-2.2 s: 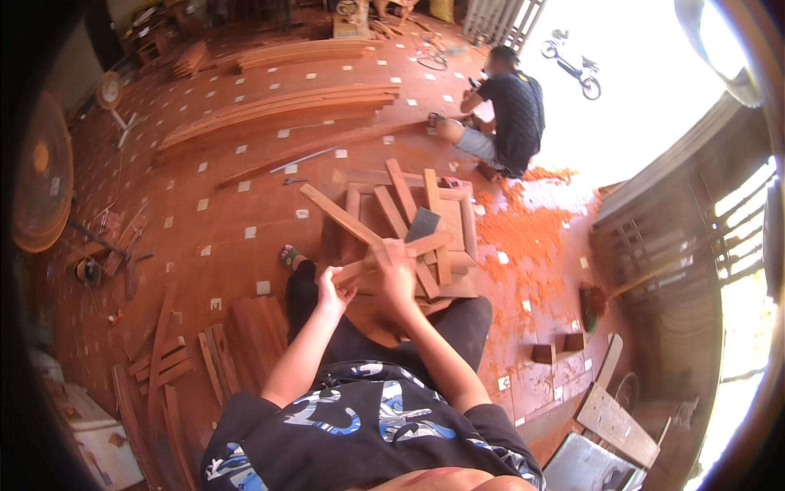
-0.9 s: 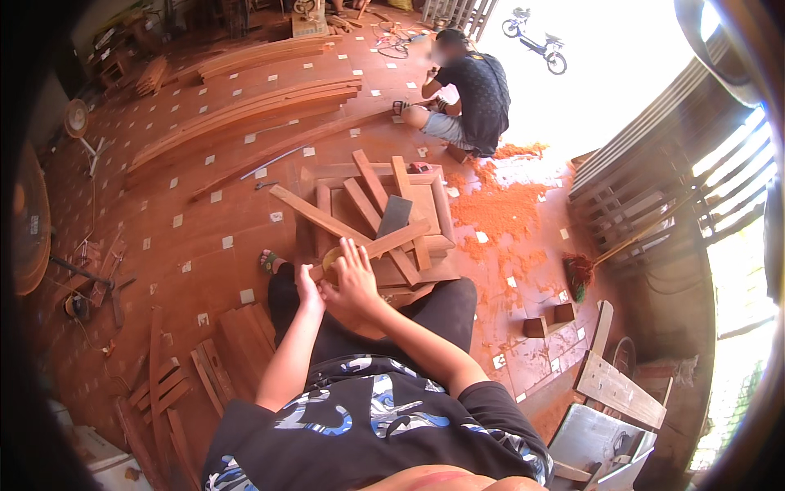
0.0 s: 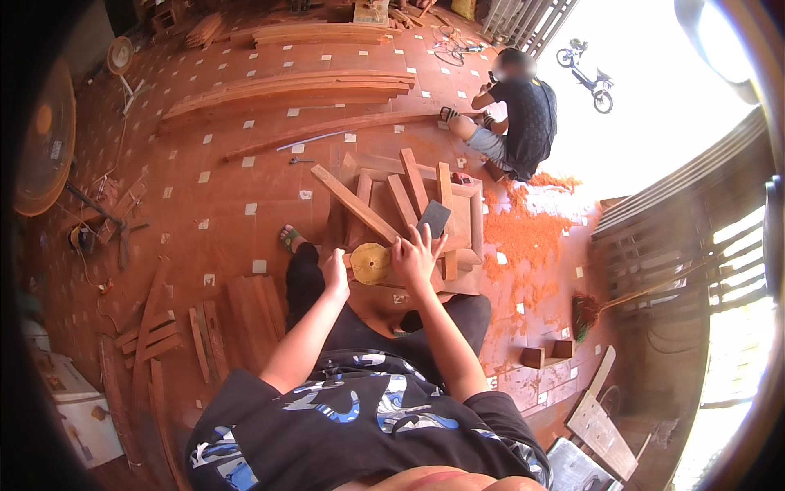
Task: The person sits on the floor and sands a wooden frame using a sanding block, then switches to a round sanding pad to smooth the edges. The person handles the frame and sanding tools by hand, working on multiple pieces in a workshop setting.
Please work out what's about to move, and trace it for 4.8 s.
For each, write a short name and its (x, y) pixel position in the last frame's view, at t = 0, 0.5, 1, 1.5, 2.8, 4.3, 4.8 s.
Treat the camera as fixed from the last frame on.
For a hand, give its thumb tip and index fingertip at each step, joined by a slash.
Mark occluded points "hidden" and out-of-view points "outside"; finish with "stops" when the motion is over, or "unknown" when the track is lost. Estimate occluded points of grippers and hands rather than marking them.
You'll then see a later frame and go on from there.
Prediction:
short wooden bar: (395, 259) (407, 249) (409, 252) (404, 252) (408, 252) (406, 250) (400, 249)
round yellow sanding pad: (370, 263) (369, 258) (392, 244) (352, 256) (360, 259) hidden hidden
left hand: (340, 248)/(347, 252) (341, 250)/(357, 250) (339, 246)/(350, 254) (334, 244)/(349, 247) (332, 237)/(342, 241) stops
right hand: (391, 242)/(396, 241) (367, 251)/(367, 238) (394, 243)/(390, 230) (343, 261)/(366, 237) (350, 266)/(362, 239) (370, 259)/(385, 232) (435, 244)/(449, 230)

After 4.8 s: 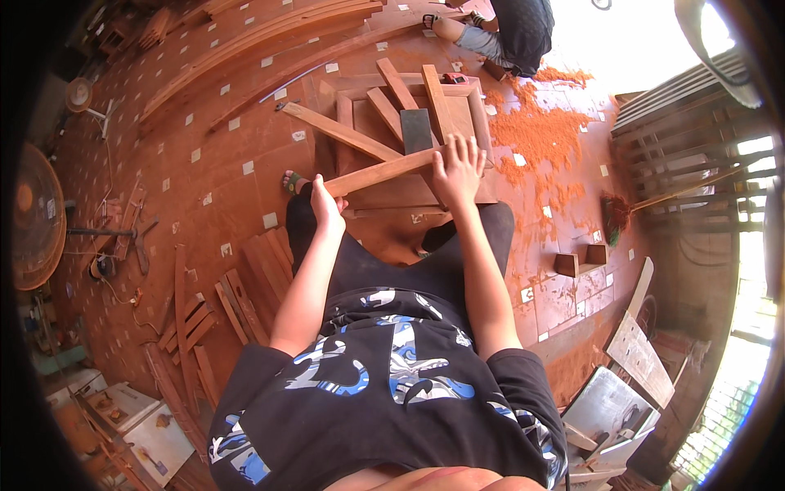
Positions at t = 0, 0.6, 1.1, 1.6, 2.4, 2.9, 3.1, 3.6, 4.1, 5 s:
short wooden bar: (399, 167) (391, 169) (401, 167) (422, 169) (415, 172) (416, 171) (414, 173) (417, 172) (416, 174) (408, 180)
round yellow sanding pad: hidden (414, 163) (424, 161) (429, 164) (438, 167) hidden hidden hidden (457, 160) hidden
left hand: (315, 172)/(330, 183) (321, 177)/(329, 185) (328, 172)/(335, 171) (344, 173)/(350, 178) (338, 172)/(346, 181) (335, 174)/(342, 183) (338, 173)/(344, 182) (336, 174)/(341, 182) (337, 172)/(342, 180) (336, 178)/(345, 187)
right hand: (435, 154)/(448, 135) (405, 161)/(411, 140) (407, 158)/(424, 134) (382, 184)/(387, 157) (427, 160)/(433, 144) (376, 177)/(387, 159) (443, 153)/(455, 142) (379, 175)/(388, 157) (444, 150)/(459, 140) (411, 166)/(423, 151)

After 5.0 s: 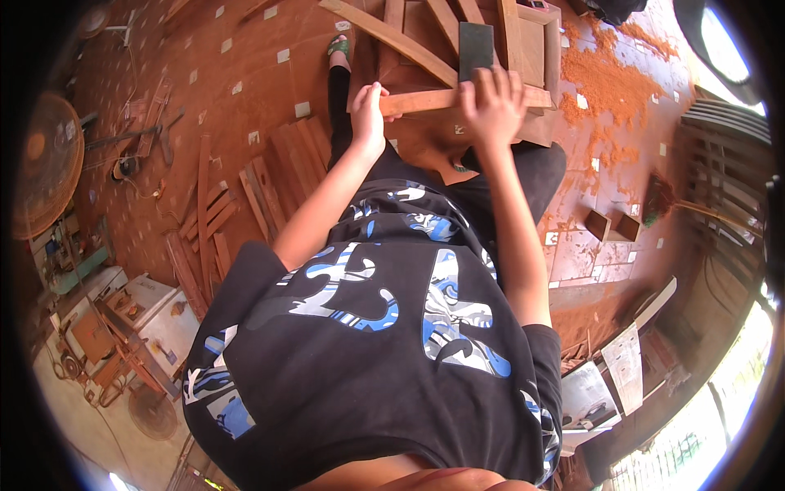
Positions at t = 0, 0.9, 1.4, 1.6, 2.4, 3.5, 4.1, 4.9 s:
short wooden bar: (457, 98) (457, 106) (451, 107) (455, 111) (451, 103) (475, 101) (472, 107) (468, 100)
round yellow sanding pad: hidden hidden (541, 104) (541, 104) (476, 98) (461, 103) (470, 109) (474, 99)
left hand: (374, 84)/(384, 94) (372, 95)/(380, 107) (374, 94)/(382, 109) (372, 94)/(379, 110) (363, 90)/(374, 102) (391, 90)/(407, 102) (387, 93)/(406, 105) (397, 92)/(409, 100)
right hand: (465, 85)/(482, 72) (440, 95)/(451, 82) (462, 90)/(476, 81) (459, 101)/(462, 82) (451, 97)/(492, 71) (449, 107)/(477, 75) (458, 111)/(482, 83) (466, 116)/(488, 74)

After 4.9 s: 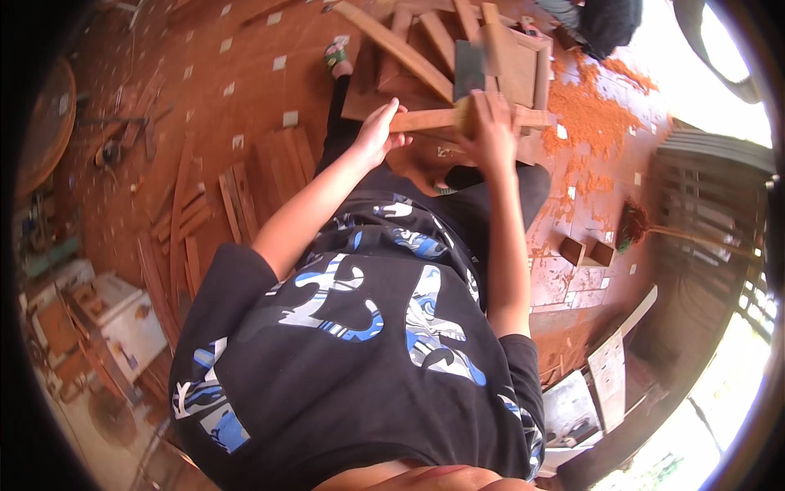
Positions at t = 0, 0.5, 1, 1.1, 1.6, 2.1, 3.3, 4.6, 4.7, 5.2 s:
short wooden bar: (460, 118) (450, 134) (410, 101) (432, 101) (447, 143) (440, 177) (434, 164) hidden hidden hidden
round yellow sanding pad: (467, 115) (433, 140) (473, 148) (470, 150) (517, 168) (573, 195) (453, 155) (436, 179) (441, 165) (433, 175)
left hand: (394, 104)/(404, 113) (376, 127)/(385, 130) (411, 36)/outside (479, 66)/(497, 13) (494, 153)/(484, 135) (456, 186)/(455, 170) (448, 182)/(459, 148) (448, 178)/(455, 160) stops
right hand: (457, 133)/(481, 94) (439, 157)/(440, 107) (450, 157)/(475, 112) (442, 159)/(466, 116) (423, 158)/(443, 120) (521, 200)/(567, 138) (425, 177)/(426, 136) (426, 197)/(415, 156) (428, 189)/(418, 148) (431, 191)/(416, 149)

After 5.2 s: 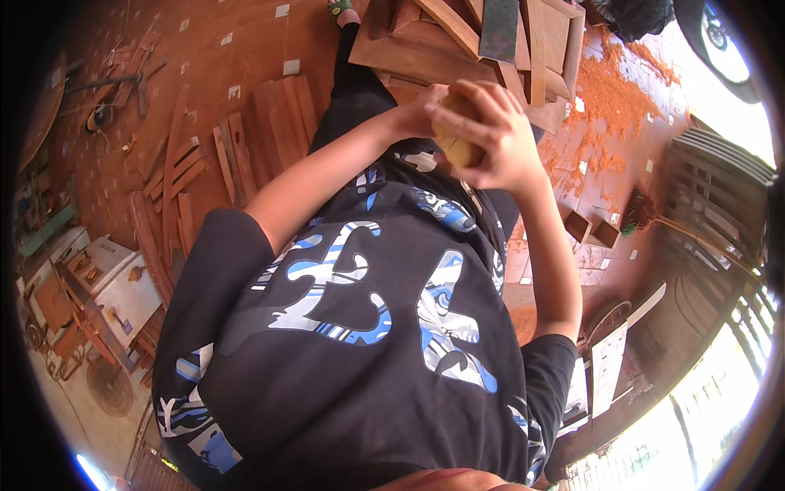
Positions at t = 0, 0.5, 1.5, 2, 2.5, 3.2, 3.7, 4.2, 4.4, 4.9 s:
short wooden bar: hidden hidden (448, 111) (459, 105) (452, 107) (450, 120) (449, 129) (465, 113) (464, 113) hidden
round yellow sanding pad: (459, 130) (447, 135) (465, 109) (483, 108) (472, 112) (458, 125) (469, 121) (491, 117) (493, 125) (479, 153)
left hand: (469, 133)/(480, 113) (471, 132)/(484, 113) (470, 128)/(481, 110) (469, 137)/(475, 119) (466, 134)/(474, 119) (471, 133)/(481, 114) (466, 144)/(483, 124) (463, 162)/(466, 146) (466, 161)/(467, 146) (458, 160)/(470, 147)
right hand: (450, 148)/(440, 98) (444, 156)/(424, 108) (445, 137)/(433, 92) (458, 137)/(451, 88) (450, 138)/(446, 88) (442, 148)/(436, 97) (450, 142)/(454, 90) (467, 136)/(480, 86) (470, 140)/(483, 95) (465, 176)/(463, 137)

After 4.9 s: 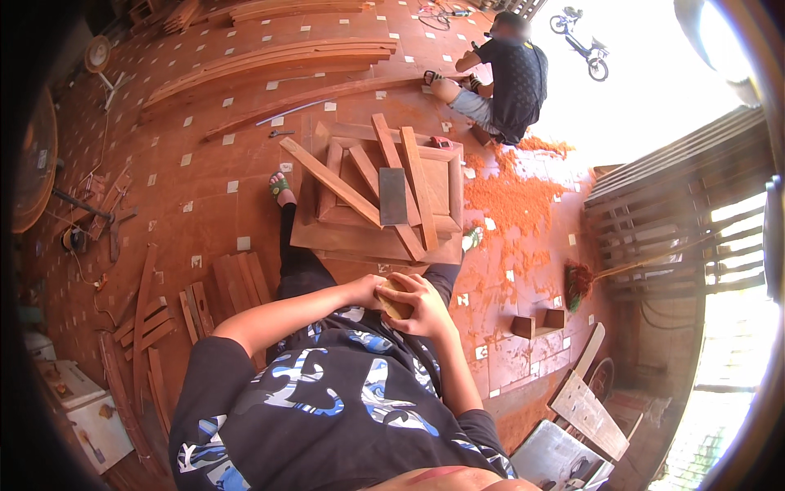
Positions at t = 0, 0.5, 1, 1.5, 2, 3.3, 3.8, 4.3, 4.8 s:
short wooden bar: hidden hidden hidden (367, 284) hidden hidden hidden (398, 191) hidden
round yellow sanding pad: (394, 298) (389, 289) (373, 287) (384, 282) (366, 282) (374, 284) (423, 185) (437, 153) (422, 157)
left hand: (388, 309)/(395, 296) (391, 299)/(402, 285) (388, 296)/(398, 276) (387, 296)/(396, 278) (382, 290)/(389, 267) (381, 298)/(389, 271) (434, 195)/(447, 165) (437, 168)/(442, 144) (449, 170)/(450, 140)
right hand: (388, 318)/(379, 290) (380, 308)/(373, 276) (372, 305)/(363, 271) (374, 303)/(370, 268) (362, 302)/(355, 266) (366, 311)/(353, 264) (395, 197)/(403, 142) (393, 156)/(405, 108) (410, 167)/(404, 126)

